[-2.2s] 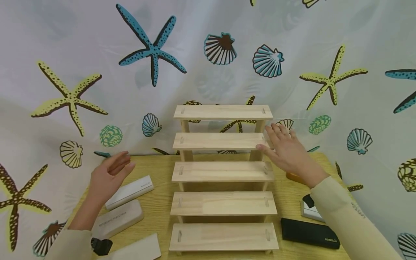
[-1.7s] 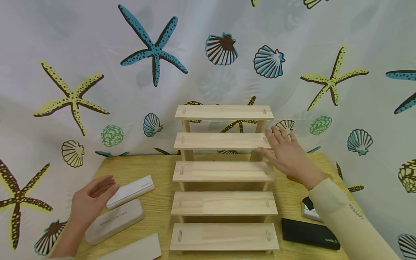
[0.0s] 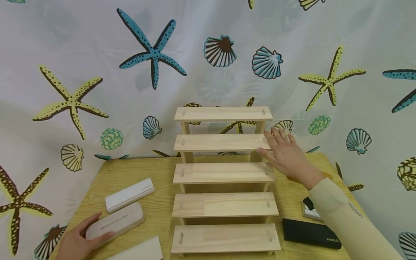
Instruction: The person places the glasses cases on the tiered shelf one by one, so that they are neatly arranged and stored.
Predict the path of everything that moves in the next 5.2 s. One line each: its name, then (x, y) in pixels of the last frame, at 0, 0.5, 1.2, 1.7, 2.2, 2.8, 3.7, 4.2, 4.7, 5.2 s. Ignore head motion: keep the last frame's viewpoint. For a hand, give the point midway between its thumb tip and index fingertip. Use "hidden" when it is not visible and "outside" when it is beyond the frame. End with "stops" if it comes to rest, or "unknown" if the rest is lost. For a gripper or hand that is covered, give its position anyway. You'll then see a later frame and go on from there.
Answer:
rounded pale gray glasses case: (115, 224) (115, 224) (114, 216) (114, 191) (125, 164) (152, 131) (206, 110) (228, 108) (239, 108) (247, 107)
left hand: (107, 211) (108, 215) (105, 208) (104, 187) (113, 162) (140, 135) (189, 114) (208, 109) (218, 109) (225, 107)

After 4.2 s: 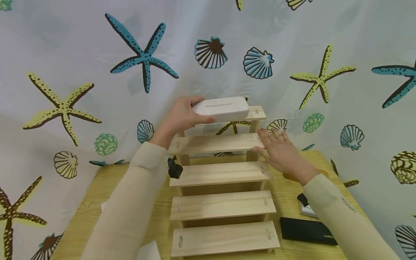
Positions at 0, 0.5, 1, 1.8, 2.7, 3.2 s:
rounded pale gray glasses case: (220, 109) (231, 109) (240, 107) stops
left hand: (201, 111) (212, 111) (219, 109) (220, 109) (183, 108) (139, 142)

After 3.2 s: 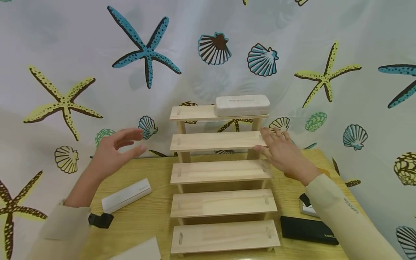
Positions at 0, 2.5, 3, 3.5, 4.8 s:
cream flap glasses case: (133, 254) hidden hidden hidden (132, 149)

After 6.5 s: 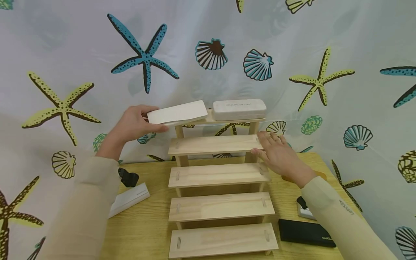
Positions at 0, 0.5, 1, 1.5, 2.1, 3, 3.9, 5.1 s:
cream flap glasses case: (177, 114) (182, 114) (185, 114) stops
left hand: (159, 120) (162, 118) (165, 118) (165, 115) (165, 113) (149, 109) (120, 160) (111, 196)

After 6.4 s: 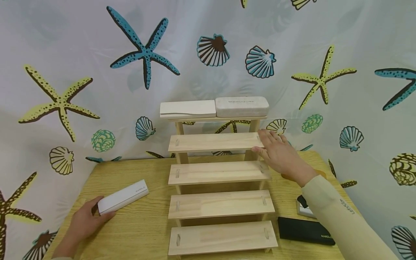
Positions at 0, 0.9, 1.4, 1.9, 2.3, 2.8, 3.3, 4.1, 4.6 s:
white rectangular glasses case with logo: (123, 198) (123, 188) (122, 175) (132, 159) (144, 150) (161, 143) (175, 140) (191, 138) (192, 139)
left hand: (109, 196) (107, 187) (104, 177) (111, 161) (123, 152) (139, 146) (151, 141) (165, 138) (168, 138)

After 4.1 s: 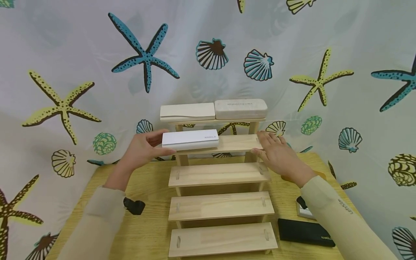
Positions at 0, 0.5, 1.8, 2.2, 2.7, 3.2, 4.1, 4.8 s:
left hand: (166, 141) (168, 141) (164, 138) (159, 150) (176, 174) (188, 176) unknown

